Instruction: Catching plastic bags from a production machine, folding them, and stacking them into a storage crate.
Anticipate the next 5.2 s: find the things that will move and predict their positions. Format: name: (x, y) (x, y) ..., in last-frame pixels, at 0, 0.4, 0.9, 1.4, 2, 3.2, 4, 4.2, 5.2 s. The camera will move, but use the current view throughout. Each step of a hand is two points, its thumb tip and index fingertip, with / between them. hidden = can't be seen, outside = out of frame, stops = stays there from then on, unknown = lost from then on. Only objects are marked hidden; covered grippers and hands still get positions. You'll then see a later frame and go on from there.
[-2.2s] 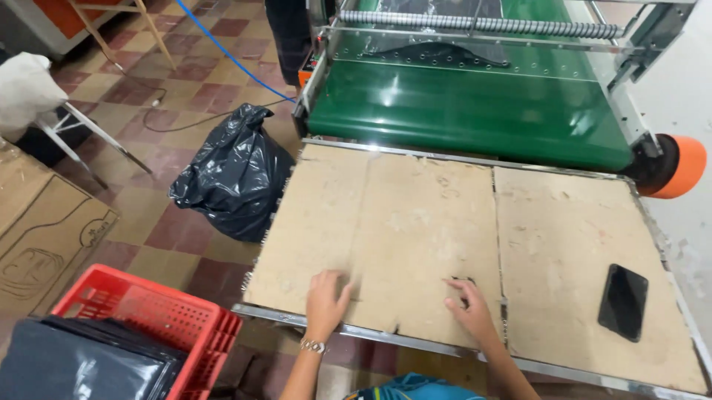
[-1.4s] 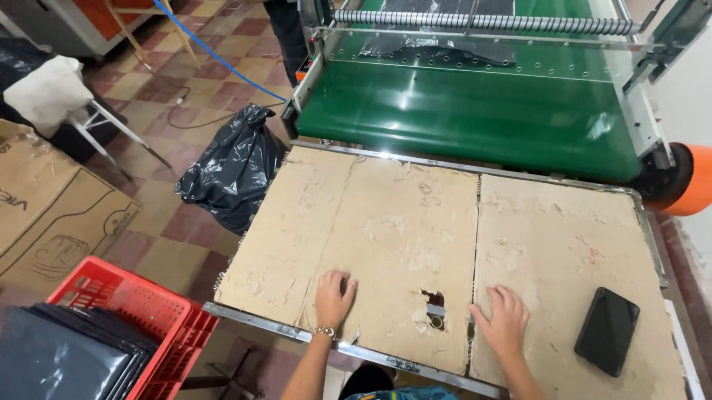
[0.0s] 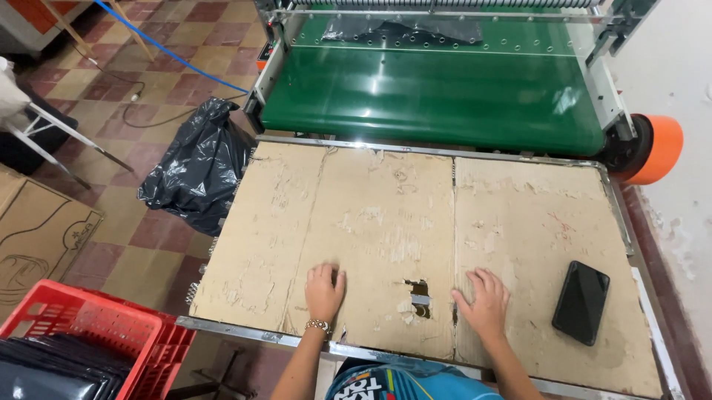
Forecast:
black plastic bag: (403, 28) (403, 28) (403, 28) (403, 28) (379, 87) (384, 229) (387, 180) (392, 194) (381, 204)
left hand: (342, 272)/(337, 271) (359, 243)/(356, 243) (384, 178)/(382, 183) (372, 136)/(381, 147) (346, 162)/(350, 169) (184, 264)/(195, 269) (257, 256)/(252, 266) (254, 265)/(251, 273) (368, 315)/(365, 280)
right hand: (453, 291)/(467, 273) (453, 293)/(467, 275) (455, 295)/(468, 276) (452, 294)/(467, 274) (454, 293)/(468, 274) (521, 302)/(516, 300) (504, 270)/(509, 269) (508, 300)/(520, 300) (380, 327)/(387, 296)

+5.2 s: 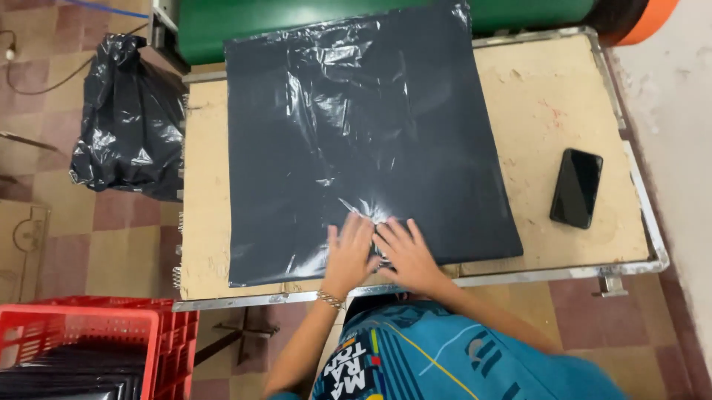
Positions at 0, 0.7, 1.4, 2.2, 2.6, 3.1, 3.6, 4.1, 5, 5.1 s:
black plastic bag: (365, 144) (355, 140) (358, 133) (362, 153) (365, 166) (370, 166) (369, 186) (375, 205) stops
left hand: (370, 252)/(359, 218) (340, 139)/(331, 110) (330, 106)/(320, 83) (214, 129)/(210, 121) (305, 116)/(295, 90) (242, 109)/(239, 104) (218, 215)/(222, 217) (288, 270)/(265, 253) (368, 194)/(356, 166) (360, 196)/(344, 162)
right hand: (385, 261)/(385, 229) (365, 140)/(370, 111) (450, 31)/(460, 24) (476, 93)/(470, 97) (419, 100)/(422, 75) (462, 75)/(459, 72) (507, 171)/(506, 175) (479, 238)/(478, 223) (350, 198)/(359, 163) (361, 193)/(372, 157)

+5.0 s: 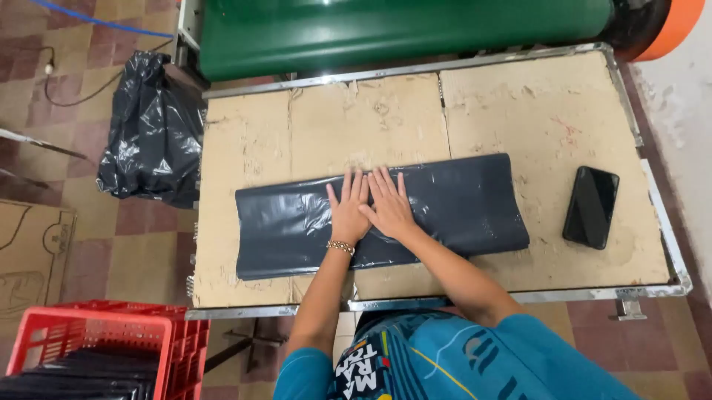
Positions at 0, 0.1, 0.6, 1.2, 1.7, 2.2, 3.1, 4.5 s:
black plastic bag: (380, 217) (380, 214) (380, 209) (382, 226) (413, 239) (446, 222) (442, 234) outside
left hand: (377, 206)/(366, 178) (369, 207)/(354, 174) (289, 251)/(261, 226) (353, 287)/(341, 282) (368, 181)/(378, 218) (379, 209)/(373, 210) (416, 236)/(415, 223) outside
right hand: (360, 209)/(369, 175) (370, 204)/(382, 170) (468, 198)/(493, 173) (333, 300)/(330, 272) (405, 281)/(395, 269) (428, 270)/(424, 271) (484, 214)/(493, 197) outside

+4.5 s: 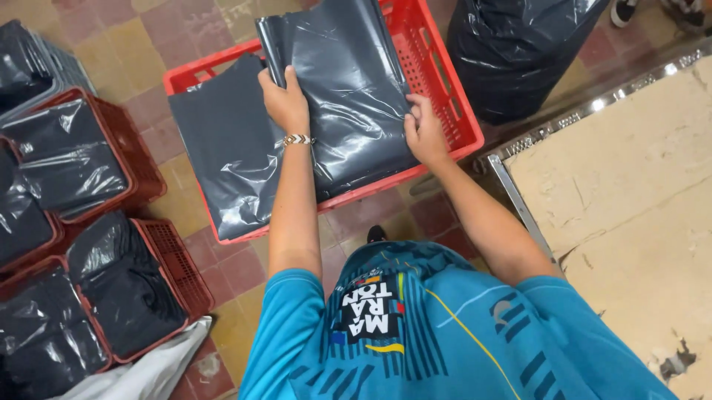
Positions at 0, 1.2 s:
black plastic bag: (339, 94) (355, 88)
left hand: (287, 68)/(277, 70) (374, 35)/(325, 9)
right hand: (409, 115)/(409, 98) (348, 163)/(372, 107)

